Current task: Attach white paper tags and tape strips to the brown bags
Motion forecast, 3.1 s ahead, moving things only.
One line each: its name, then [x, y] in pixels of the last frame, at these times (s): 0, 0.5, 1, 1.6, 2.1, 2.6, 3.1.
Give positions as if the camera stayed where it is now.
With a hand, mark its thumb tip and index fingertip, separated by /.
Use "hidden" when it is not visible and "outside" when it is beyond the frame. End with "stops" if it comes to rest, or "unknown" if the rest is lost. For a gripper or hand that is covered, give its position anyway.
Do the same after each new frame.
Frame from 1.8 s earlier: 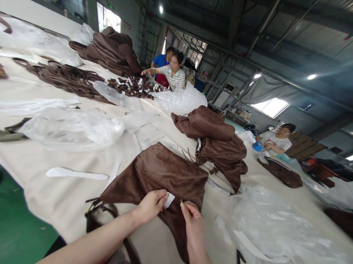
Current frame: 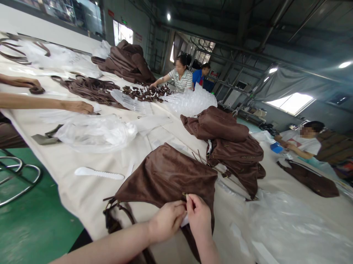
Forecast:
small white paper tag: [185, 220] [181, 204] [182, 196] [182, 197] [180, 196] [182, 194] [182, 195]
left hand: [184, 214]/[185, 221] [184, 197]/[179, 208] [187, 193]/[183, 203] [181, 196]/[181, 205] [179, 199]/[181, 201] [177, 197]/[181, 201] [179, 206]/[182, 199]
right hand: [190, 199]/[186, 200] [186, 203]/[184, 204] [183, 205]/[181, 207] [184, 198]/[181, 203] [188, 194]/[182, 200] [182, 194]/[180, 205] [184, 195]/[182, 204]

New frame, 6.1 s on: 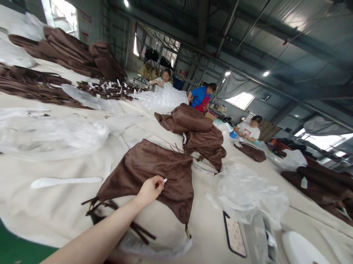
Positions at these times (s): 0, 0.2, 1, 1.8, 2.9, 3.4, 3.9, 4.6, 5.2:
brown shoulder bag: [154, 170] [153, 170] [155, 168] [154, 165] [154, 166] [154, 166] [157, 167] [156, 165] [160, 165]
small white paper tag: [165, 180] [164, 182] [163, 182] [164, 180] [165, 180] [163, 182] [163, 183] [164, 179] [172, 182]
left hand: [164, 184]/[164, 187] [162, 185]/[163, 187] [161, 185]/[165, 184] [162, 184]/[165, 185] [162, 186]/[167, 184] [160, 185]/[161, 181] [156, 177]/[158, 178] [162, 178]/[165, 176] [169, 176]/[170, 176]

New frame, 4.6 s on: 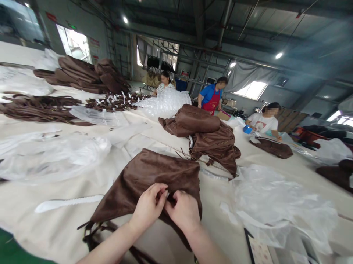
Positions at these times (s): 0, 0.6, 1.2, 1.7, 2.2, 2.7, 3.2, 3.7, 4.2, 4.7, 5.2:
brown shoulder bag: [157, 177] [165, 175] [165, 176] [165, 175] [167, 174] [162, 176] [164, 181] [164, 180] [183, 172] [178, 171] [182, 172]
small white paper tag: [167, 194] [178, 194] [181, 191] hidden hidden hidden hidden hidden hidden hidden hidden
long white paper strip: [260, 227] [260, 227] [260, 227] [260, 227] [260, 227] [260, 227] [260, 227] [260, 227] [260, 227] [260, 227] [235, 207]
left hand: [165, 192]/[168, 189] [174, 187]/[175, 188] [179, 189]/[176, 188] [175, 183]/[177, 181] [158, 193]/[162, 165] [154, 198]/[155, 169] [152, 192]/[153, 171] [129, 191]/[126, 191] [159, 176]/[159, 180] [153, 172]/[152, 177] [158, 173]/[156, 174]
right hand: [170, 201]/[174, 202] [181, 196]/[180, 198] [182, 193]/[184, 195] [183, 194]/[182, 196] [180, 191]/[179, 191] [176, 188]/[173, 189] [180, 192]/[179, 196] [183, 199]/[178, 197] [177, 220]/[177, 210] [220, 202]/[218, 196] [237, 206]/[235, 211]

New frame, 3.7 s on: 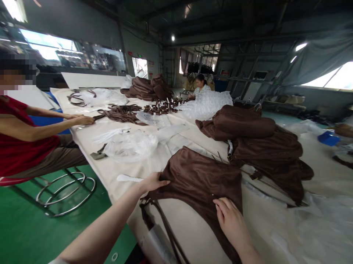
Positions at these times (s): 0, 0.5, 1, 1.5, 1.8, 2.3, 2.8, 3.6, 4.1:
brown shoulder bag: [200, 180] [220, 178] [214, 175] [219, 177] [219, 182] [219, 182] [220, 188] stops
long white paper strip: outside outside outside [303, 248] [234, 229] [154, 182] [146, 201] [141, 220] [142, 237]
left hand: [170, 182]/[167, 181] [195, 176]/[194, 179] [190, 171]/[188, 175] [194, 172]/[192, 173] [197, 192]/[197, 179] [156, 185]/[161, 179] [151, 204]/[151, 209] [156, 215]/[151, 217] [143, 246]/[141, 240]
right hand: [219, 207]/[213, 203] [212, 226]/[212, 216] [273, 229]/[270, 220] [304, 247]/[300, 252] [235, 218]/[238, 226] [186, 195]/[183, 193] [180, 230]/[182, 231] [190, 202]/[188, 200] [165, 231]/[167, 231]

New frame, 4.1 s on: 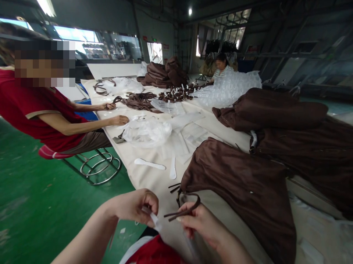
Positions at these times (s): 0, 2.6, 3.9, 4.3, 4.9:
brown shoulder bag: [238, 185] [243, 188] [248, 188] [248, 188] [244, 184]
long white paper strip: [155, 219] [161, 205] [154, 222] [164, 218] [188, 194]
right hand: [177, 218]/[179, 217] [163, 200]/[168, 203] [183, 190]/[186, 196] [183, 190]/[185, 196] [197, 176]/[191, 180]

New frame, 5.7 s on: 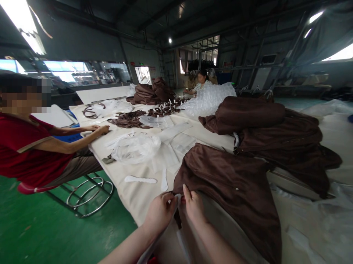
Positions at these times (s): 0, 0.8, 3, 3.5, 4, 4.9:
brown shoulder bag: [226, 183] [225, 182] hidden hidden hidden [215, 182]
long white paper strip: [178, 199] [174, 196] hidden hidden hidden [165, 200]
right hand: [182, 185]/[182, 198] [175, 196]/[176, 196] unknown

